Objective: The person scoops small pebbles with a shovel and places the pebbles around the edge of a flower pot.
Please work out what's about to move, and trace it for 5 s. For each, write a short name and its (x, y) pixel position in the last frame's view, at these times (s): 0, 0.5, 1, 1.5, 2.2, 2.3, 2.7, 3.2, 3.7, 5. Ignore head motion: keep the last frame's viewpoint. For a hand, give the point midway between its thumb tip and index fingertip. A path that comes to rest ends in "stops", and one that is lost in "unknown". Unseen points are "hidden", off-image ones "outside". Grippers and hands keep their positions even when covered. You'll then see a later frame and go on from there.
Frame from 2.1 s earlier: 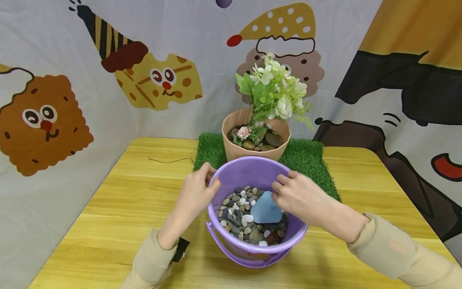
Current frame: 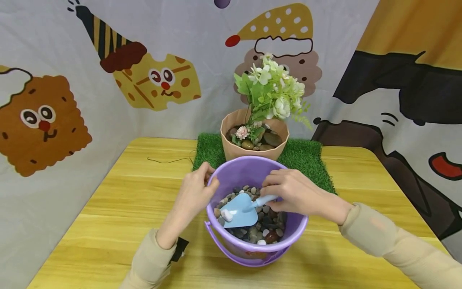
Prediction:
light blue toy shovel: (243, 210) (245, 200) (258, 182) (273, 156) (260, 135) (259, 134) (250, 131) (244, 128) (243, 122) (260, 185)
scoop of white and grey pebbles: (227, 214) (228, 206) (241, 183) (256, 153) (247, 132) (246, 131) (240, 128) (235, 126) hidden hidden
right hand: (266, 201) (274, 192) (290, 177) (304, 155) (285, 134) (282, 133) (274, 130) (262, 124) (264, 121) (284, 180)

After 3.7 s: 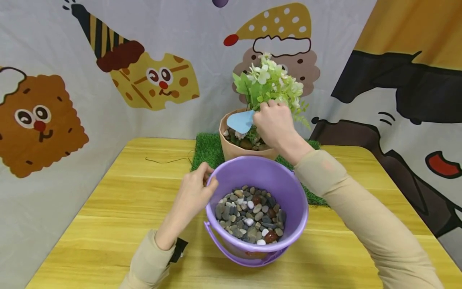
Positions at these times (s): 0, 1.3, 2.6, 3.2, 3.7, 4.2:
light blue toy shovel: (242, 121) (260, 185) (250, 205) (247, 209) (248, 214) (249, 214)
right hand: (264, 121) (284, 180) (272, 196) (271, 198) (268, 201) (271, 203)

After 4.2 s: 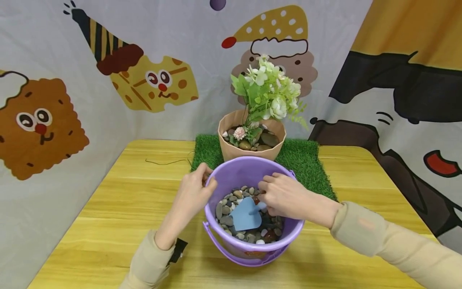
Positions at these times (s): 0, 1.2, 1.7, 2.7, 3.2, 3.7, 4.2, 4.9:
light blue toy shovel: (248, 214) (247, 215) (248, 214) (243, 206) (250, 183) (256, 145) (250, 129) (238, 125)
dark grey pebble: hidden hidden hidden (223, 216) (228, 186) (236, 141) (235, 126) hidden
right hand: (269, 203) (270, 206) (268, 203) (268, 194) (278, 175) (281, 145) (272, 131) (250, 116)

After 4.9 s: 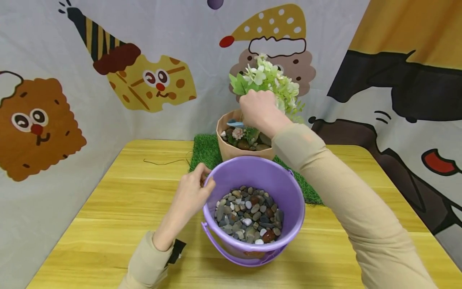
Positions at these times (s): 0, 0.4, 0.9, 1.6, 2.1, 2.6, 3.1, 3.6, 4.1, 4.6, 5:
light blue toy shovel: (237, 124) (235, 123) (239, 123) (240, 128) (251, 166) (252, 195) (243, 203) (240, 209) (238, 205) (242, 199) (250, 182)
scoop of dark grey and beige pebbles: hidden hidden hidden hidden hidden hidden hidden (225, 216) (225, 212) (228, 205) (237, 184)
right hand: (248, 115) (241, 115) (249, 116) (270, 130) (283, 161) (275, 186) (264, 197) (261, 200) (260, 196) (269, 190) (280, 177)

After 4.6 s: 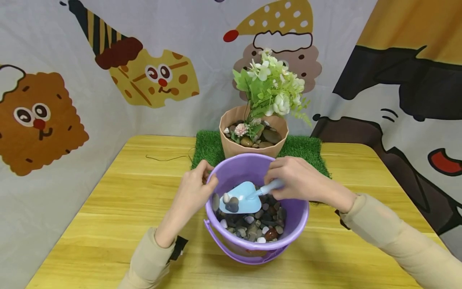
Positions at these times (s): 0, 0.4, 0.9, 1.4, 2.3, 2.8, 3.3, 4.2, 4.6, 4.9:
light blue toy shovel: (245, 197) (254, 180) (263, 161) (270, 144) (252, 126) (241, 123) (237, 120) (239, 116) (247, 120) (255, 140)
scoop of dark grey and beige pebbles: (231, 203) (240, 182) (248, 161) (256, 141) (240, 122) (237, 120) (235, 117) hidden hidden hidden
right hand: (273, 189) (284, 176) (293, 159) (298, 142) (276, 126) (254, 112) (247, 104) (252, 111) (273, 125) (285, 143)

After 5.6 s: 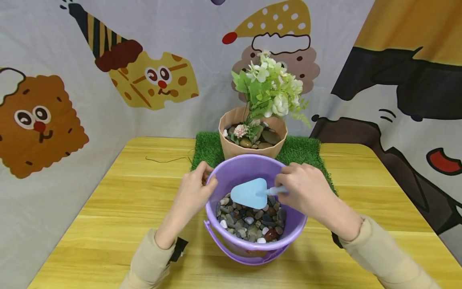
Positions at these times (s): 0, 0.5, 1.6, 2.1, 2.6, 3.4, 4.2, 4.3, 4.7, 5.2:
light blue toy shovel: (253, 193) (250, 202) (248, 207) stops
peach flower pot with flowers: (253, 135) (253, 135) (253, 135) (253, 135) (253, 135) (253, 136) (259, 134) (263, 133) (288, 136) (308, 140)
left hand: (215, 178) (215, 178) (215, 178) (215, 178) (218, 156) (220, 130) (227, 127) (231, 126) (254, 127) (275, 127)
right hand: (282, 192) (279, 200) (276, 202) (274, 202) (290, 145) (287, 134) (299, 131) (303, 130) (328, 133) (349, 134)

